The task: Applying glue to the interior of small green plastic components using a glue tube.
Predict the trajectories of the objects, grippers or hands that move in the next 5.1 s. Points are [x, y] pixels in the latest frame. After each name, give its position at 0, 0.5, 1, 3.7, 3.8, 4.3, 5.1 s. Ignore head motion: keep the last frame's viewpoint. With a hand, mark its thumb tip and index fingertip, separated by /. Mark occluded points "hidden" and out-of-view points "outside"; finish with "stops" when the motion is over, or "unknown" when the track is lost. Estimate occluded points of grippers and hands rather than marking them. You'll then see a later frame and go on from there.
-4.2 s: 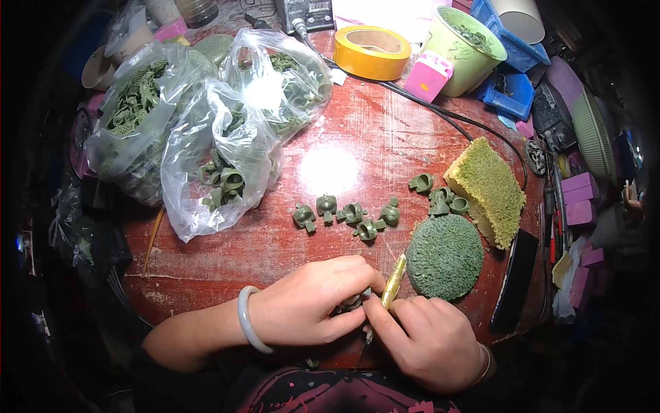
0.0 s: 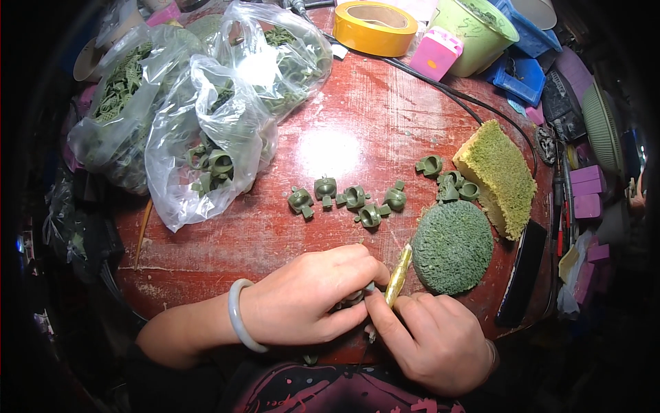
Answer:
yellow tape-wrapped needle-tip glue tool: hidden [396, 282] [396, 282] [396, 283] [397, 283] [413, 295] [406, 260]
bunch of small green plastic components: [354, 297] [354, 298] [353, 298] [353, 299] [354, 298] [345, 278] [348, 288]
small green plastic component: hidden hidden hidden hidden hidden [375, 311] [373, 290]
left hand: [365, 306]/[388, 283] [365, 306]/[387, 282] [367, 307]/[387, 283] [364, 306]/[385, 283] [365, 305]/[386, 282] [374, 294]/[380, 277] [365, 304]/[372, 279]

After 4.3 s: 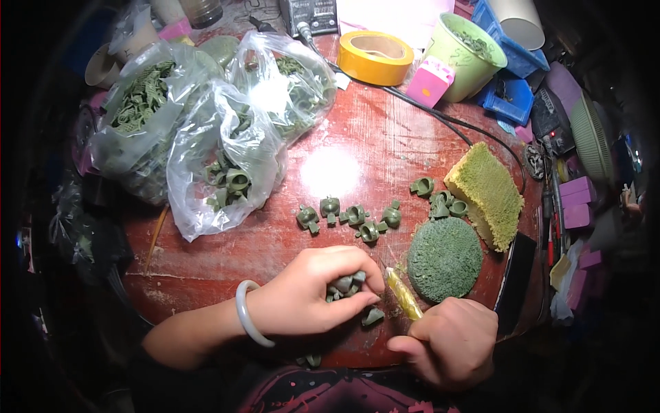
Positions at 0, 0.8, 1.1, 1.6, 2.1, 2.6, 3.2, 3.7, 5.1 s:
yellow tape-wrapped needle-tip glue tool: [406, 299] [399, 268] [399, 308] [405, 331] [408, 325] [403, 328] [388, 336] [376, 318] [375, 311]
bunch of small green plastic components: [344, 286] [348, 296] [335, 272] [339, 269] [342, 276] [346, 285] [347, 286] [345, 294] hidden
small green plastic component: [372, 316] [370, 297] [369, 283] [371, 278] [368, 279] [371, 285] [372, 287] hidden hidden
left hand: [371, 301]/[376, 285] [363, 310]/[369, 287] [368, 295]/[371, 277] [361, 299]/[378, 270] [360, 296]/[378, 269] [360, 299]/[380, 276] [368, 300]/[378, 278] [362, 304]/[381, 282] unknown
right hand: [382, 339]/[404, 326] [381, 312]/[391, 279] [375, 327]/[391, 285] [391, 355]/[412, 325] [393, 350]/[417, 319] [389, 348]/[409, 325] [384, 363]/[389, 318] [367, 347]/[371, 318] [371, 341]/[362, 310]

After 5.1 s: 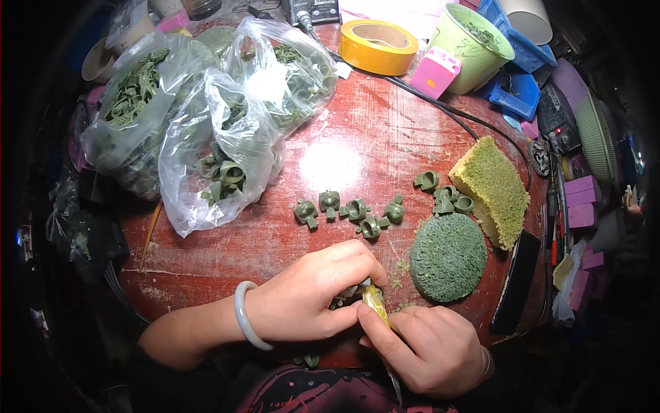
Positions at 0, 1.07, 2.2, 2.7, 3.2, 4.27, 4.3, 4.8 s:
right hand: [373, 342]/[364, 311] [384, 333]/[365, 302] [383, 335]/[365, 303] stops

